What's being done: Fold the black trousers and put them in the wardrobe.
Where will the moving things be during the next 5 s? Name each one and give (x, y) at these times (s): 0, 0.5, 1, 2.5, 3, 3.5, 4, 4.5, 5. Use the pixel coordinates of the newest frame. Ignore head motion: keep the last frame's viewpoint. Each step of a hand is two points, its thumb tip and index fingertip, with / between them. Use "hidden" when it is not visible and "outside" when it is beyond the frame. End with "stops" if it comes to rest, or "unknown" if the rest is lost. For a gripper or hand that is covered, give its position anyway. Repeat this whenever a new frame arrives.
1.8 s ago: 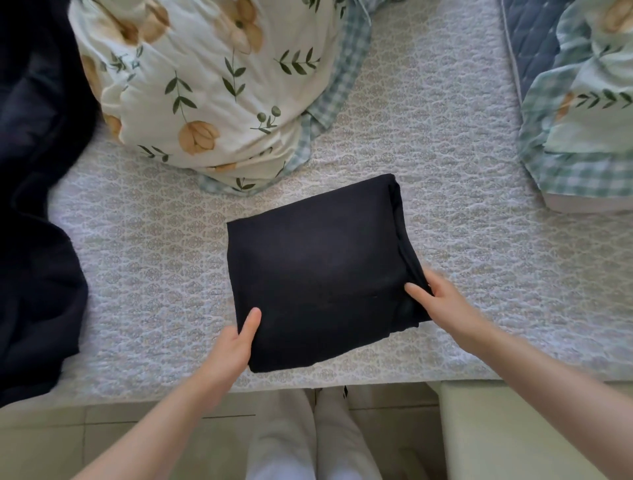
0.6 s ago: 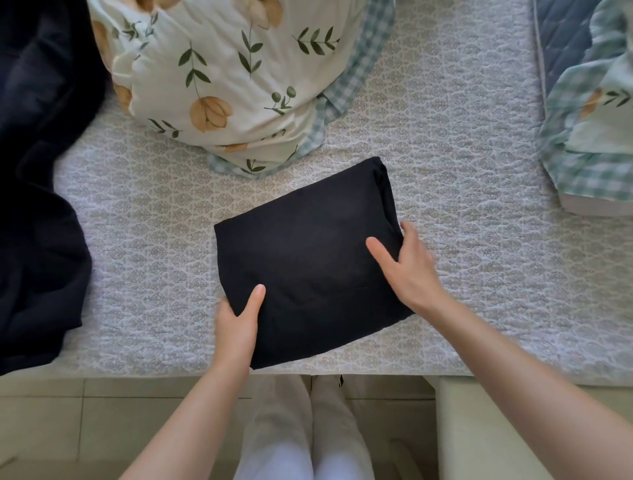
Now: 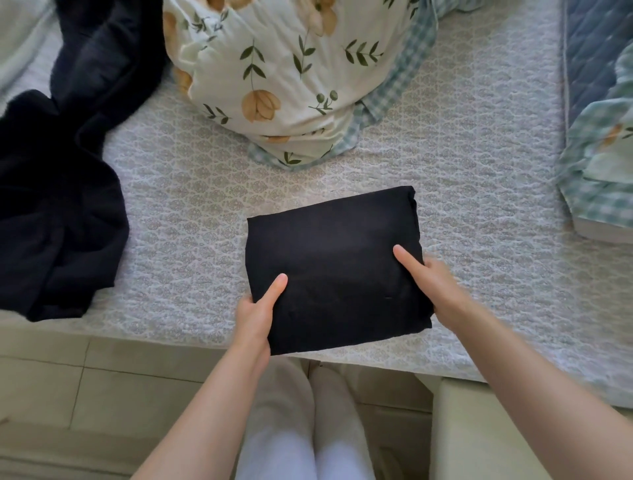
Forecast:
folded black trousers: (336, 270) (284, 346) outside hidden hidden hidden hidden hidden hidden
left hand: (288, 276)/(282, 279) (217, 334)/(221, 329) outside unknown
right hand: (392, 249)/(387, 264) (384, 292)/(383, 299) (48, 351)/(93, 366) unknown

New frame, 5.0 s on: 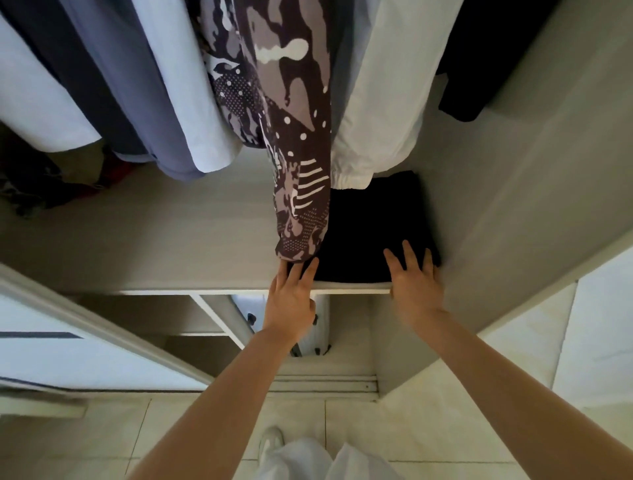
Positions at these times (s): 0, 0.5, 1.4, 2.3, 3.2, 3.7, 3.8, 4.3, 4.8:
left hand: (308, 295)/(312, 255) (264, 333)/(266, 310) outside outside outside outside outside outside outside
right hand: (397, 288)/(389, 246) (315, 321)/(319, 296) (152, 478)/(149, 471) outside outside outside outside outside outside

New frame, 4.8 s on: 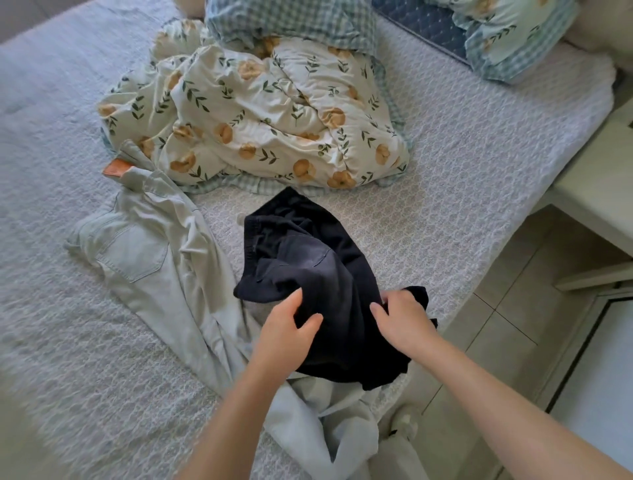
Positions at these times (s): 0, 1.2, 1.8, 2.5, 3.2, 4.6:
black trousers with white drawstring: (326, 292) (444, 312) (535, 287) outside hidden hidden
left hand: (318, 312)/(317, 297) (432, 221)/(403, 199) outside unknown
right hand: (371, 298)/(377, 301) (578, 269)/(566, 278) outside unknown

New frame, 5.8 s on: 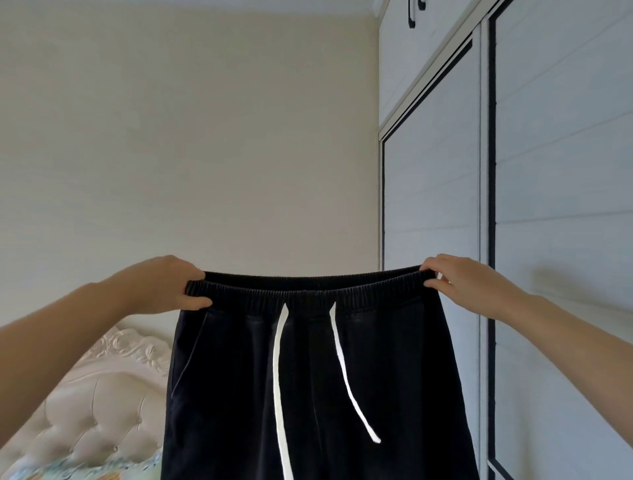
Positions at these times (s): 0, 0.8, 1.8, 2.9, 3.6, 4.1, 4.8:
black trousers with white drawstring: (316, 396) (346, 382) outside outside outside outside outside
left hand: (209, 298)/(181, 293) (259, 265)/(252, 263) outside outside outside outside outside
right hand: (423, 279)/(419, 275) (440, 246)/(435, 231) (207, 434)/(203, 426) outside outside outside outside

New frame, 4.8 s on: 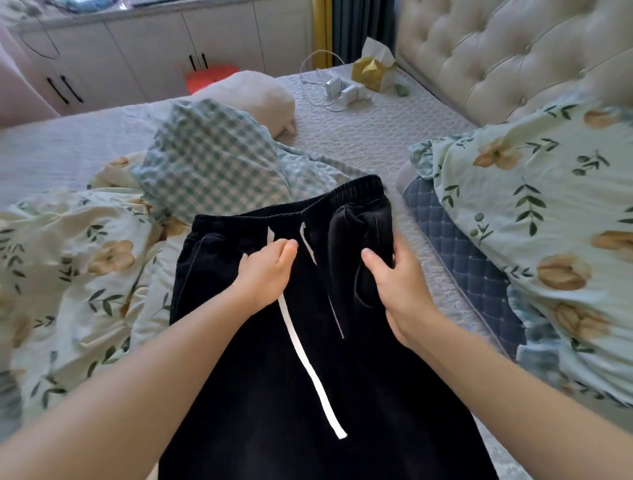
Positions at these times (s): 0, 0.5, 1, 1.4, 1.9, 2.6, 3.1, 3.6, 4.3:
black trousers with white drawstring: (312, 361) (250, 379) (241, 405) (231, 382) (254, 420) outside outside outside outside
left hand: (290, 241)/(301, 255) (207, 238)/(214, 246) (195, 248)/(200, 240) (197, 221)/(194, 218) (188, 308)/(181, 291) (193, 374)/(181, 354) (203, 466)/(192, 472) outside outside
right hand: (363, 249)/(361, 223) (200, 294)/(218, 256) (226, 363)/(246, 333) (221, 377)/(210, 365) (191, 432)/(210, 374) outside outside outside outside

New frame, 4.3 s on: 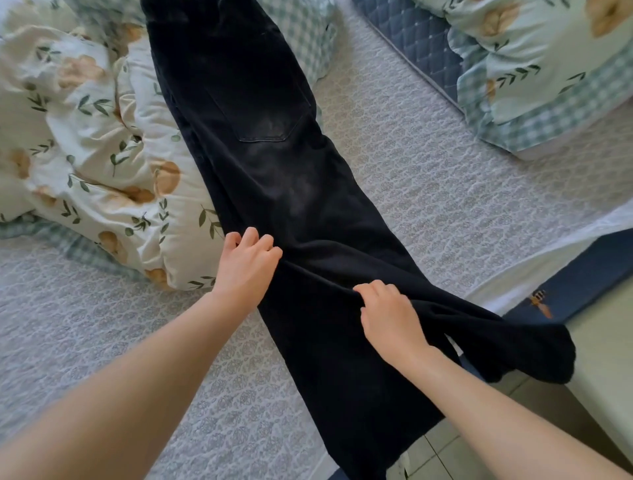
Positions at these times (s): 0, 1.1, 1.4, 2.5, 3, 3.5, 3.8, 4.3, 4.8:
black trousers with white drawstring: (307, 223) (315, 230) (312, 228) (309, 242) (308, 249) (301, 239) (307, 236) (318, 247) (336, 275)
left hand: (266, 264)/(273, 258) (285, 295)/(297, 294) (282, 296)/(296, 294) (324, 378)/(353, 356) (298, 388)/(328, 382) (307, 405)/(310, 403) (312, 382)/(290, 378) (351, 422)/(350, 414) outside/(387, 458)
right hand: (365, 302)/(354, 281) (431, 412)/(422, 368) (455, 381)/(453, 376) (370, 468)/(390, 456) outside (415, 446)/(414, 442) (445, 373)/(466, 353) (452, 394)/(461, 405) (503, 446)/(481, 421)

